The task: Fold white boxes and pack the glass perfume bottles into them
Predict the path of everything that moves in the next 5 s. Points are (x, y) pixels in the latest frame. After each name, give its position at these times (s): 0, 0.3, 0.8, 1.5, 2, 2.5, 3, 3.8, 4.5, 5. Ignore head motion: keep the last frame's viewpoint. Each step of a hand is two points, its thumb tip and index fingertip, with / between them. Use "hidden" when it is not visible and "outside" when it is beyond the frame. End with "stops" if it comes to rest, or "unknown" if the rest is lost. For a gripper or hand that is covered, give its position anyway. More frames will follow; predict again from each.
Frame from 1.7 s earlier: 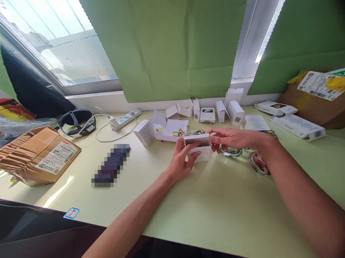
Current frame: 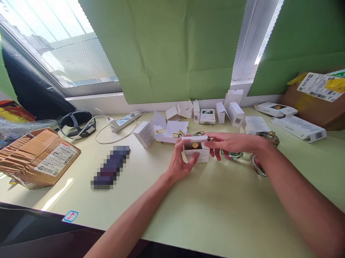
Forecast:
white perfume box with a gold-capped bottle inside: (197, 150) (196, 150) (196, 149) (197, 151) (197, 152) (198, 151) (198, 152) (130, 106) (138, 120) (140, 123)
left hand: (198, 156)/(190, 140) (195, 152)/(185, 142) (196, 153)/(187, 137) (195, 154)/(191, 140) (193, 153)/(193, 144) (189, 151)/(196, 146) (196, 157)/(200, 151) (123, 98)/(115, 86) (139, 121)/(137, 115) (146, 128)/(139, 119)
right hand: (206, 149)/(203, 148) (201, 145)/(204, 144) (202, 144)/(201, 141) (200, 142)/(191, 141) (200, 145)/(191, 141) (200, 146)/(194, 143) (204, 149)/(196, 144) (264, 112)/(255, 111) (277, 109)/(267, 108) (281, 110)/(270, 107)

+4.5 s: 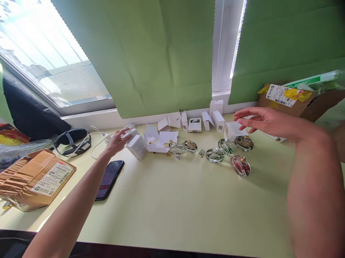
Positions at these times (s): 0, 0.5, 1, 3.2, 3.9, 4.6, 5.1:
white perfume box with a gold-capped bottle inside: (131, 135) (133, 137) (132, 136) (173, 98) (186, 115) stops
closed white perfume box with printed text: (137, 147) (137, 147) (138, 146) (168, 102) (184, 118) stops
white box with a green picture: (195, 125) (195, 125) (195, 125) hidden (194, 133) stops
white box with open flaps and printed text: (184, 120) (184, 120) (184, 120) hidden (183, 135) stops
left hand: (132, 135)/(130, 130) (138, 142)/(133, 134) (136, 144)/(134, 133) (168, 102)/(169, 91) (183, 120)/(185, 110) (180, 118)/(181, 112) (199, 167)/(206, 160)

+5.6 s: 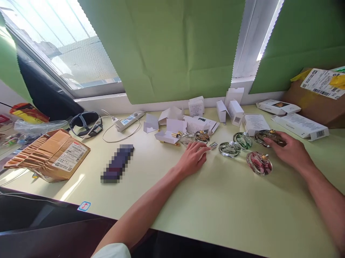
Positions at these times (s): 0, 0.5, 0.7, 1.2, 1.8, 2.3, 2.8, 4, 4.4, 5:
round glass perfume bottle with yellow flowers: (270, 138) (288, 127) (237, 148) (206, 159) stops
white box with an orange flower picture: (257, 125) (257, 125) (257, 125) (257, 125) (257, 125) (257, 125) (257, 125) (256, 126) (246, 130) (224, 139)
left hand: (205, 155)/(211, 151) (186, 143)/(182, 128) (180, 144)/(181, 127) (183, 141)/(183, 129) (175, 146)/(182, 144) (186, 152)/(190, 150) (187, 153)/(192, 149) (179, 144)/(181, 140) (178, 144)/(181, 140) (207, 116)/(206, 110)
right hand: (264, 139)/(268, 134) (288, 128)/(287, 120) (237, 152)/(235, 141) (205, 163)/(202, 154) (204, 164)/(201, 152) (206, 164)/(202, 155) (206, 164)/(202, 155) (255, 118)/(271, 111) unknown

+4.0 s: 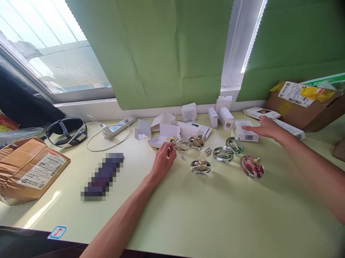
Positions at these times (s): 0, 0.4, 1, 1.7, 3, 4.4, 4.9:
white box with an orange flower picture: (246, 130) (238, 135) (218, 146) (214, 140) (211, 145) (217, 151) (218, 151)
left hand: (174, 150)/(176, 146) (174, 150)/(176, 146) (204, 121)/(202, 116) (197, 126)/(198, 114) (204, 129)/(204, 126) (210, 134)/(210, 130) (211, 135)/(211, 131)

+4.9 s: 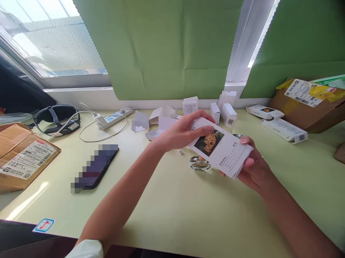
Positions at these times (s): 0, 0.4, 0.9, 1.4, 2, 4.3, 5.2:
white box with an orange flower picture: (221, 148) (222, 149) (221, 149) (217, 145) (216, 144) (275, 138) (275, 138)
left hand: (216, 129)/(215, 125) (216, 130)/(216, 125) (217, 131)/(217, 127) (213, 126)/(211, 123) (213, 126)/(211, 122) (176, 136)/(177, 134) (171, 150)/(176, 148)
right hand: (249, 159)/(241, 145) (262, 151)/(244, 142) (249, 152)/(243, 152) (238, 168)/(240, 131) (234, 165)/(239, 132) unknown

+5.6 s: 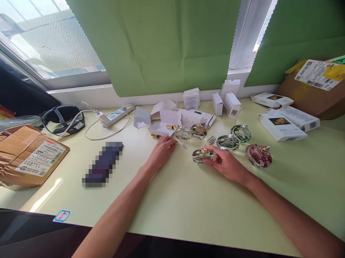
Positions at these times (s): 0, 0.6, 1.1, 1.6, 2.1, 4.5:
white box with an orange flower picture: (282, 126) (282, 126) (282, 126) (282, 126) (282, 126) (340, 120)
left hand: (175, 145)/(179, 144) (171, 145)/(177, 145) (176, 147)/(179, 148) (174, 148)/(176, 149) (176, 147)/(175, 149) (165, 107)/(163, 105)
right hand: (204, 159)/(201, 150) (204, 160)/(201, 151) (204, 159)/(200, 151) (204, 159)/(200, 150) (204, 159)/(200, 151) outside/(316, 116)

